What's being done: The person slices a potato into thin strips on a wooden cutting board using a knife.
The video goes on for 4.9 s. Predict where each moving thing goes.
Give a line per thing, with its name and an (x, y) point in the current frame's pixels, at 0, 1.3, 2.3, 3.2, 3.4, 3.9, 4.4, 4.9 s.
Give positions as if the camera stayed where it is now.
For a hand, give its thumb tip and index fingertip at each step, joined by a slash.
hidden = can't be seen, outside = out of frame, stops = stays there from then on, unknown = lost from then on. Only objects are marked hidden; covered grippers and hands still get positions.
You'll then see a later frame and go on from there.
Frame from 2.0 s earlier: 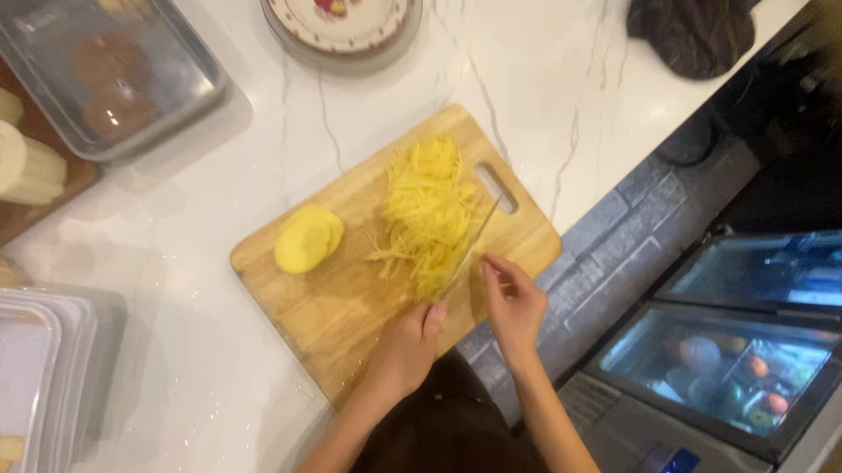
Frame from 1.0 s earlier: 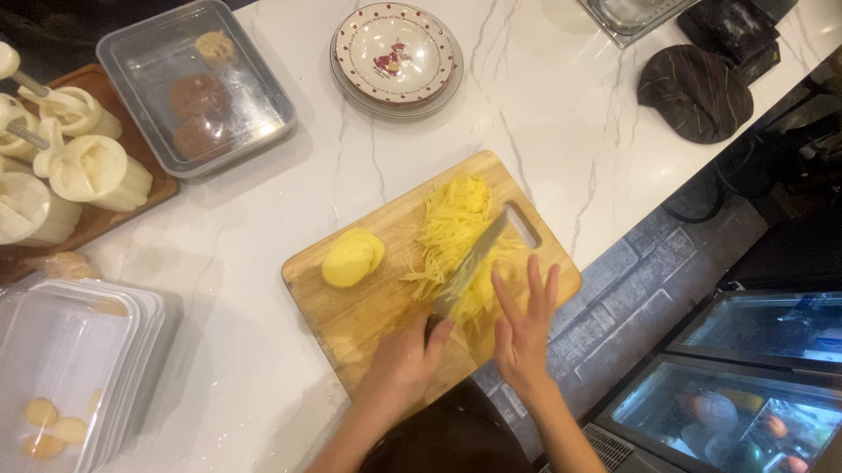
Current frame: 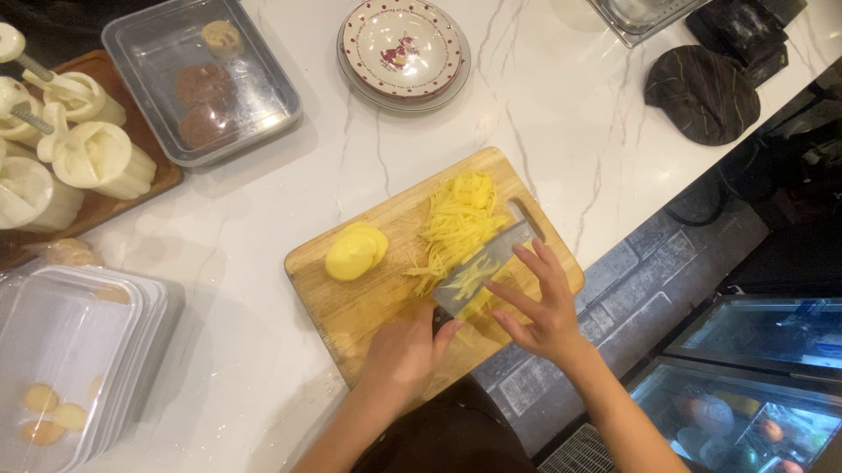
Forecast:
kitchen knife with dark handle: (463, 288) (450, 298) (428, 272) (427, 355) (435, 353) (441, 305) (419, 256) (425, 262)
stack of round potato slices: (355, 251) (355, 251) (355, 251) (349, 271) (348, 266) (529, 253) (491, 294) (496, 287)
left hand: (458, 322)/(427, 325) (444, 337)/(413, 326) (411, 279)/(391, 303) (424, 391)/(397, 377) (429, 392)/(402, 380) (427, 327)/(416, 345) (398, 269)/(405, 303) (402, 281)/(410, 309)
right hand: (490, 308)/(487, 284) (481, 273)/(467, 253) (482, 223)/(467, 209) (366, 296)/(333, 257) (358, 293)/(331, 250) (535, 290)/(520, 228) (496, 340)/(482, 272) (476, 313)/(516, 267)

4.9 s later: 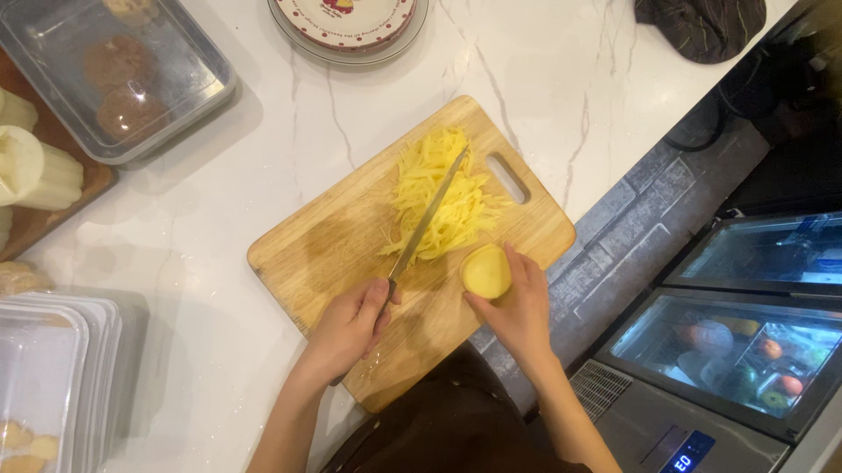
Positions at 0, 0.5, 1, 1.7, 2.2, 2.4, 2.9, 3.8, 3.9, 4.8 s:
kitchen knife with dark handle: (408, 255) (428, 260) (433, 271) (417, 276) (434, 317) (440, 319) (430, 310) (436, 315) (436, 313) (441, 305)
left hand: (384, 280)/(397, 307) (414, 293)/(408, 295) (434, 311)/(402, 289) (389, 298)/(409, 324) (414, 340)/(412, 347) (423, 341)/(415, 348) (422, 339)/(406, 346) (428, 345)/(413, 350) (429, 345)/(412, 351) (429, 335)/(412, 333)
right hand: (469, 296)/(508, 242) (464, 286)/(497, 236) (466, 256)/(465, 232) (499, 217)/(494, 203) (467, 306)/(507, 254) (465, 306)/(505, 261) (489, 296)/(534, 264) (470, 276)/(477, 261) stops

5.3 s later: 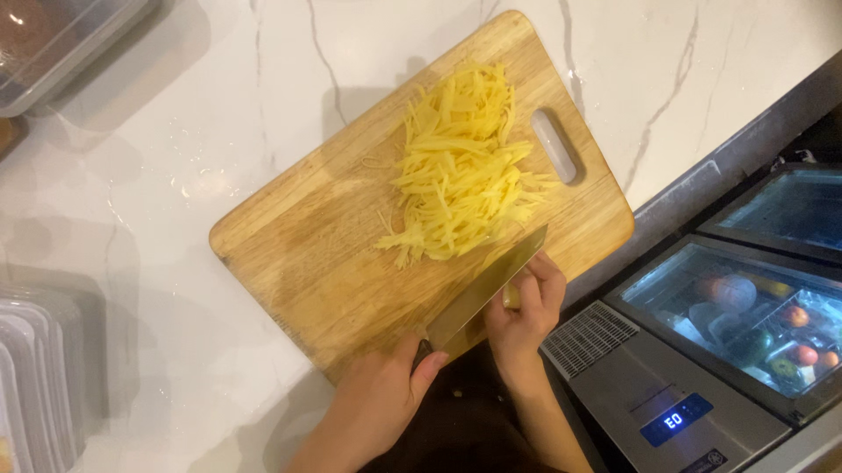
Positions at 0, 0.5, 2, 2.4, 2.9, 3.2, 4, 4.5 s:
kitchen knife with dark handle: (455, 317) (462, 305) (470, 304) (478, 298) (478, 300) (480, 301) (480, 316) (476, 307)
left hand: (441, 357)/(422, 338) (446, 343)/(424, 332) (462, 340)/(439, 332) (464, 339)/(440, 324) (466, 337)/(440, 333) (469, 340)/(443, 329) (464, 358)/(444, 348) (471, 339)/(447, 330)
right hand: (496, 272)/(507, 262) (500, 273)/(510, 265) (504, 271)/(517, 274) (501, 274)/(516, 269) stops

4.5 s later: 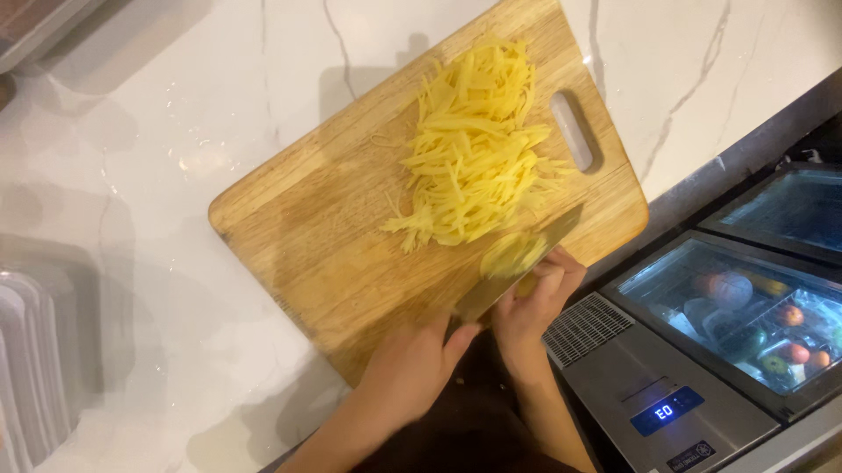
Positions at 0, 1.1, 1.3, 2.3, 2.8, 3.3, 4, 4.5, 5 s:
left hand: (479, 325)/(453, 316) (473, 339)/(449, 333) (471, 335)/(449, 328) (478, 324)/(460, 320) (478, 323)/(454, 327) (465, 334)/(450, 345) (482, 317)/(461, 321) stops
right hand: (503, 260)/(530, 256) (501, 261)/(530, 266) (514, 258)/(532, 267) (512, 260)/(527, 266) (518, 258)/(531, 266) (521, 265)/(529, 277) (520, 262)/(531, 276) (522, 266)/(532, 278) (516, 267)/(531, 283)

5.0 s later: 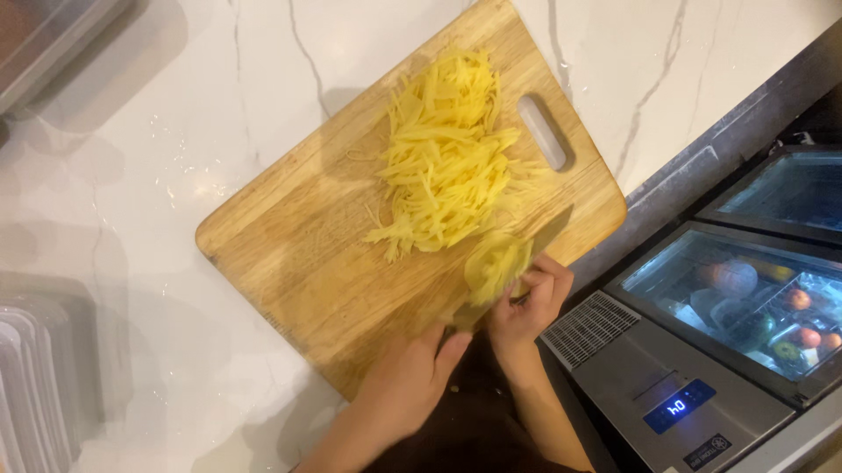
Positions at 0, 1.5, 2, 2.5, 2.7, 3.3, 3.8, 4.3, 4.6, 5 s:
kitchen knife with dark handle: (479, 300) (478, 305) (484, 298) (477, 317) (481, 308) (472, 305) (476, 316) (473, 317) (485, 296) (488, 295)
left hand: (464, 334)/(450, 321) (467, 340)/(443, 347) (474, 328)/(458, 311) (462, 355)/(445, 360) (472, 338)/(451, 344) (450, 338)/(436, 352) (463, 352)/(443, 360) (456, 355)/(437, 368) (474, 327)/(454, 331) (473, 331)/(456, 347)

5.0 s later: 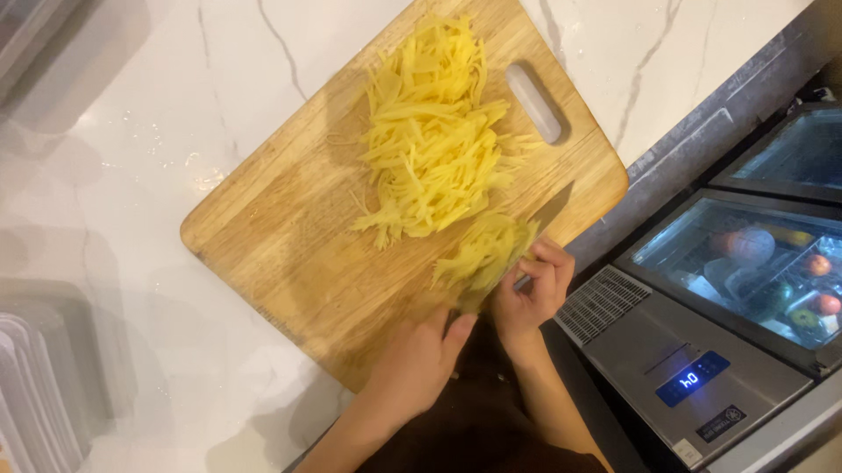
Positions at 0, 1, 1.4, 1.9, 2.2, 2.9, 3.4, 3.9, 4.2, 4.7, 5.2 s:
kitchen knife with dark handle: (483, 281) (474, 306) (480, 296) (479, 305) (476, 308) (478, 301) (461, 300) (458, 299) (471, 317) (481, 296) (491, 284)
left hand: (468, 319)/(454, 336) (459, 349)/(444, 360) (461, 339)/(451, 346) (466, 338)/(453, 332) (464, 344)/(450, 343) (471, 335)/(458, 326) (433, 331)/(431, 335) (433, 336)/(424, 353) (454, 355)/(436, 362) (465, 330)/(451, 340) (477, 319)/(456, 325)
right hand: (512, 250)/(520, 267) (493, 251)/(515, 263) (499, 251)/(515, 267) (496, 252)/(514, 266) (498, 252)/(515, 264) (506, 253)/(518, 267) (512, 259)/(520, 262) (515, 257)/(520, 264) (499, 255)/(517, 266) (519, 254)/(524, 265) (513, 255)/(521, 271)

